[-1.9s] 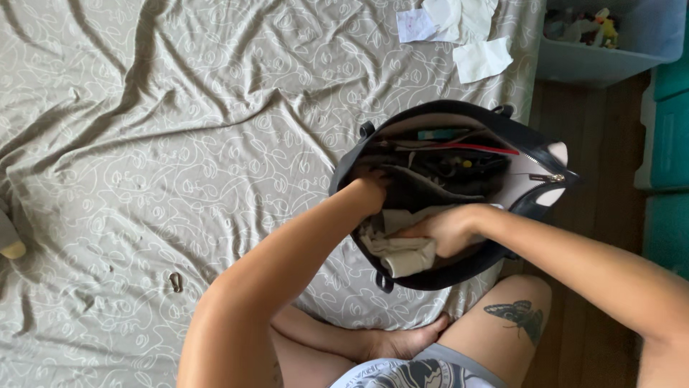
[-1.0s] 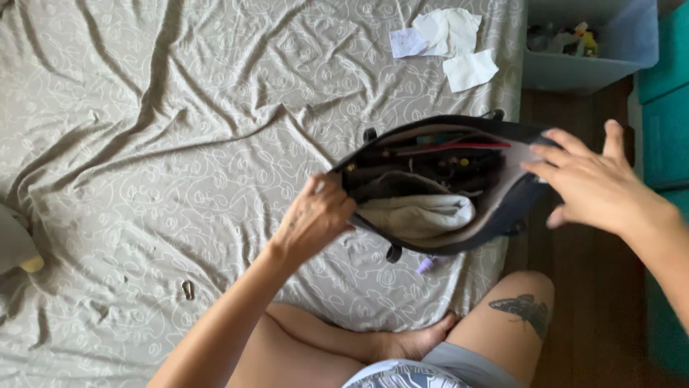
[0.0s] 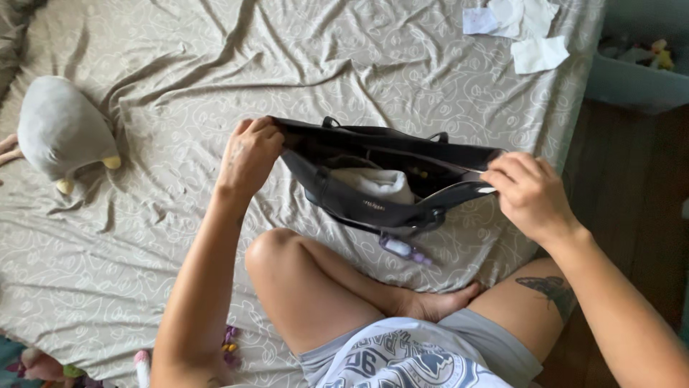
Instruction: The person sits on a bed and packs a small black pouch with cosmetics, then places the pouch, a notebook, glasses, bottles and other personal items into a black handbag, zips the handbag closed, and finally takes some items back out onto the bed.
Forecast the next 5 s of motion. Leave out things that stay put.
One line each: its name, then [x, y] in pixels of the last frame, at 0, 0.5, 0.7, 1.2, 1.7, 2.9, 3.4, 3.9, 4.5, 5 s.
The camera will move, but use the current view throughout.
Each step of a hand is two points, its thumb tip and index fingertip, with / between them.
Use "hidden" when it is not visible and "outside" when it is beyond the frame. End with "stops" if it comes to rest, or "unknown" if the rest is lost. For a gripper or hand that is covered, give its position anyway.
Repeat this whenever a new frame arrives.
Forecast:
black handbag: [382, 178] [354, 183] [351, 184] [353, 179] [368, 172] [368, 175] [332, 199] [402, 194] [361, 213] [389, 161]
left hand: [279, 148]/[282, 145] [437, 187]/[437, 187] [459, 180]/[457, 192] [420, 180]/[409, 180] [257, 143]/[243, 138] [331, 204]/[328, 168] [455, 272]/[419, 131] [397, 176]/[353, 73] outside/[359, 61] [358, 4]/outside
right hand: [500, 183]/[483, 173] [475, 191]/[485, 176] [485, 185]/[482, 188] [508, 187]/[505, 191] [527, 179]/[522, 185] [388, 274]/[387, 262] [487, 184]/[459, 114] [396, 129]/[398, 130] [357, 6]/[349, 47] outside

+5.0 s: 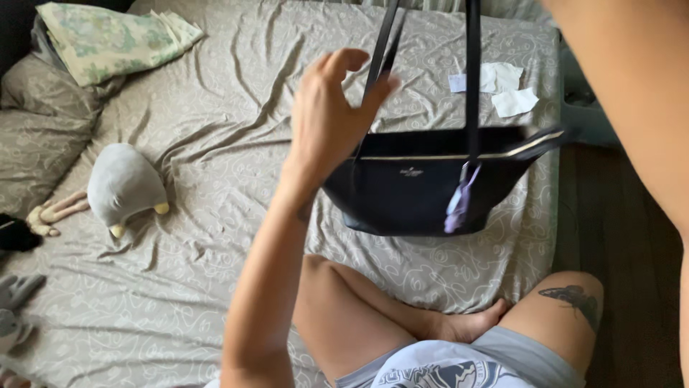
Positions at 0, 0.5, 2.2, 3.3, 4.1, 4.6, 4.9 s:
black handbag: [420, 181] [457, 130] [460, 165] [453, 178] [455, 169] [445, 177] [436, 198]
left hand: [399, 66]/[362, 51] [423, 33]/[395, 52] [462, 76]/[461, 97] [430, 120]/[426, 113] [448, 134]/[434, 142] [444, 163]/[452, 181] [390, 190]/[386, 176]
right hand: [425, 26]/[439, 35] [470, 7]/[473, 31] outside [495, 217]/[508, 216] [475, 134]/[481, 144] [431, 142]/[439, 140] [424, 164]/[420, 158]

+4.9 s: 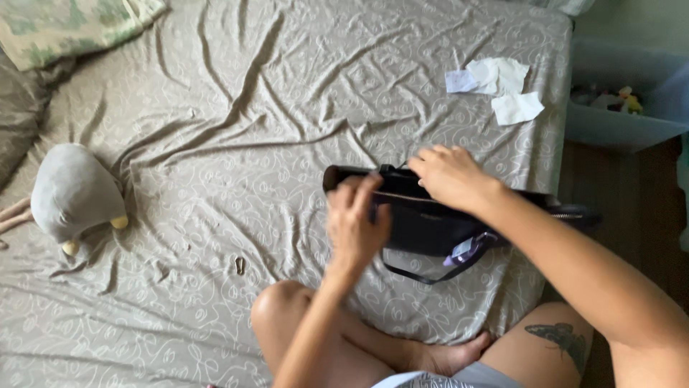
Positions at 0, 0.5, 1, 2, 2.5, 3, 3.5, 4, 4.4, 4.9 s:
black handbag: [431, 213] [442, 206] [439, 204] [440, 213] [422, 207] [436, 212] [435, 207] [446, 211] [453, 204] [456, 211]
folded white cloth: hidden hidden hidden hidden hidden [426, 212] [426, 212] [426, 212] [425, 245] [418, 244]
left hand: [382, 210]/[378, 195] [346, 207]/[343, 174] [334, 205]/[342, 191] [336, 208]/[341, 198] [332, 201]/[339, 193] [414, 236]/[401, 220] [423, 294]/[434, 275] [430, 236]/[418, 200] [425, 251]/[405, 218] [424, 242]/[412, 218]
right hand: [420, 178]/[416, 170] [354, 172]/[354, 175] [371, 187]/[349, 166] [353, 191]/[348, 192] [522, 220]/[511, 216] [536, 234]/[533, 217] [465, 167]/[453, 145] [440, 204]/[436, 197] [447, 177]/[437, 160] [399, 173]/[403, 166]

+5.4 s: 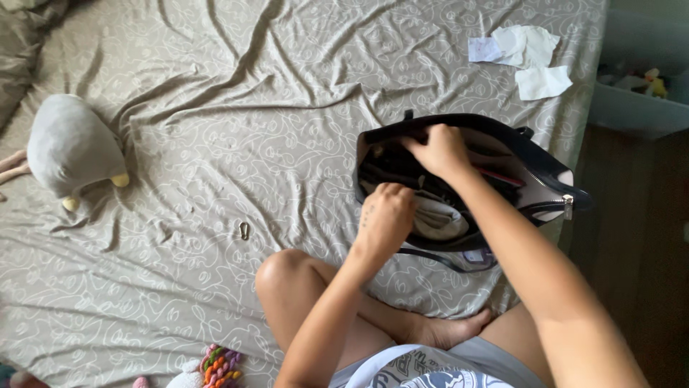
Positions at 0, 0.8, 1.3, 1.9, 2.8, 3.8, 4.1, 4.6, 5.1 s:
folded white cloth: [437, 218] [437, 218] [437, 218] [437, 218] [437, 218] [437, 218] [437, 218] [437, 218] [454, 239]
clear-framed glasses: hidden [432, 162] [386, 205] [301, 201] [285, 216] stops
yellow perfume bottle: hidden [380, 154] [380, 154] [380, 154] [403, 148] [290, 171] [306, 179] [284, 189] [284, 189]
white notepad with red binding: [497, 176] [497, 176] [497, 176] [497, 176] [497, 176] [497, 176] [497, 176] [497, 176] [447, 163]
left hand: [411, 201]/[410, 196] [417, 201]/[416, 192] [338, 206]/[342, 181] [271, 202]/[277, 210] [343, 181]/[335, 171] [290, 190]/[283, 167] [298, 187]/[294, 177] [455, 215]/[452, 193] [473, 236]/[453, 200]
right hand: [403, 141]/[419, 137] [440, 147]/[449, 145] [438, 208]/[428, 196] [408, 160]/[404, 153] [395, 163]/[403, 142] [408, 241]/[407, 226] [462, 222]/[464, 209] [469, 187]/[457, 184] [473, 182]/[471, 173]

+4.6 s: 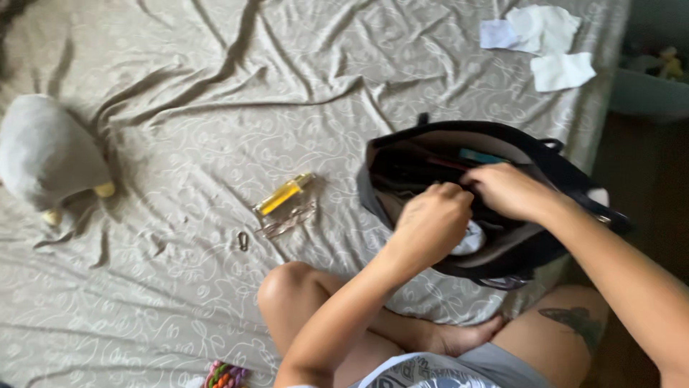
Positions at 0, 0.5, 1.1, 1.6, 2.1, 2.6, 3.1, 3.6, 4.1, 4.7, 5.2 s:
black handbag: [474, 199] [474, 199] [474, 199] [474, 199] [474, 199] [454, 218] [466, 208] [452, 209] [451, 204] [458, 215] [458, 217]
folded white cloth: [467, 237] [460, 240] [441, 227] [441, 227] [441, 227] [451, 241] [445, 246] [446, 264] [448, 258] [447, 258] [453, 260]
white notepad with red binding: [447, 164] [451, 162] [524, 174] [254, 129] [271, 152] stops
left hand: [463, 218]/[460, 194] [481, 235]/[458, 196] [443, 214]/[413, 169] [262, 171]/[261, 163] [302, 154]/[307, 154] [447, 236]/[451, 191] [435, 258]/[427, 211] [438, 276]/[428, 225] [447, 279]/[432, 226] [438, 276]/[432, 226] [438, 277]/[444, 242]
right hand: [477, 185]/[463, 181] [480, 178]/[478, 167] [561, 196]/[568, 180] [431, 208]/[427, 177] [488, 191]/[491, 161] [489, 223]/[461, 198] [483, 180]/[477, 162] [473, 184]/[455, 177] [454, 157]/[455, 153] [456, 206]/[459, 198] [474, 213]/[461, 207]

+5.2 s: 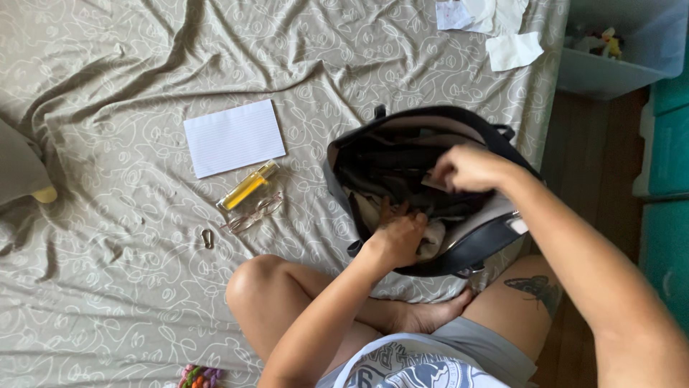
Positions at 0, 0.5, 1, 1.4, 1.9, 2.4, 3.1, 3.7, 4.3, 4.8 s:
black handbag: [431, 192] [431, 199] [429, 182] [429, 182] [429, 182] [434, 205] [423, 187] [426, 207] [434, 184] [434, 184]
folded white cloth: [428, 235] [426, 242] [375, 241] [375, 241] [375, 241] [417, 249] [418, 246] [415, 245] [385, 219] [385, 219]
white tube with pink cap: [434, 181] [435, 175] [432, 204] [269, 198] [280, 195] [278, 214] [278, 214] [278, 214] [278, 214] hidden
clear pink perfume bottle: hidden hidden hidden hidden hidden hidden hidden [420, 169] [364, 269] [301, 226]
left hand: [415, 253]/[419, 218] [410, 255]/[415, 224] [387, 271]/[371, 198] [271, 211]/[268, 202] [278, 187]/[274, 179] [416, 226]/[408, 202] [417, 239]/[408, 217] [419, 239]/[412, 213] [356, 286]/[354, 241] [312, 227]/[308, 208]
right hand: [446, 186]/[434, 181] [456, 180]/[451, 178] [463, 190]/[456, 180] [396, 169]/[394, 158] [430, 184]/[426, 177] [441, 197]/[427, 193] [404, 183]/[409, 176] [442, 189]/[450, 167] [372, 282]/[380, 248] [409, 242]/[412, 233]

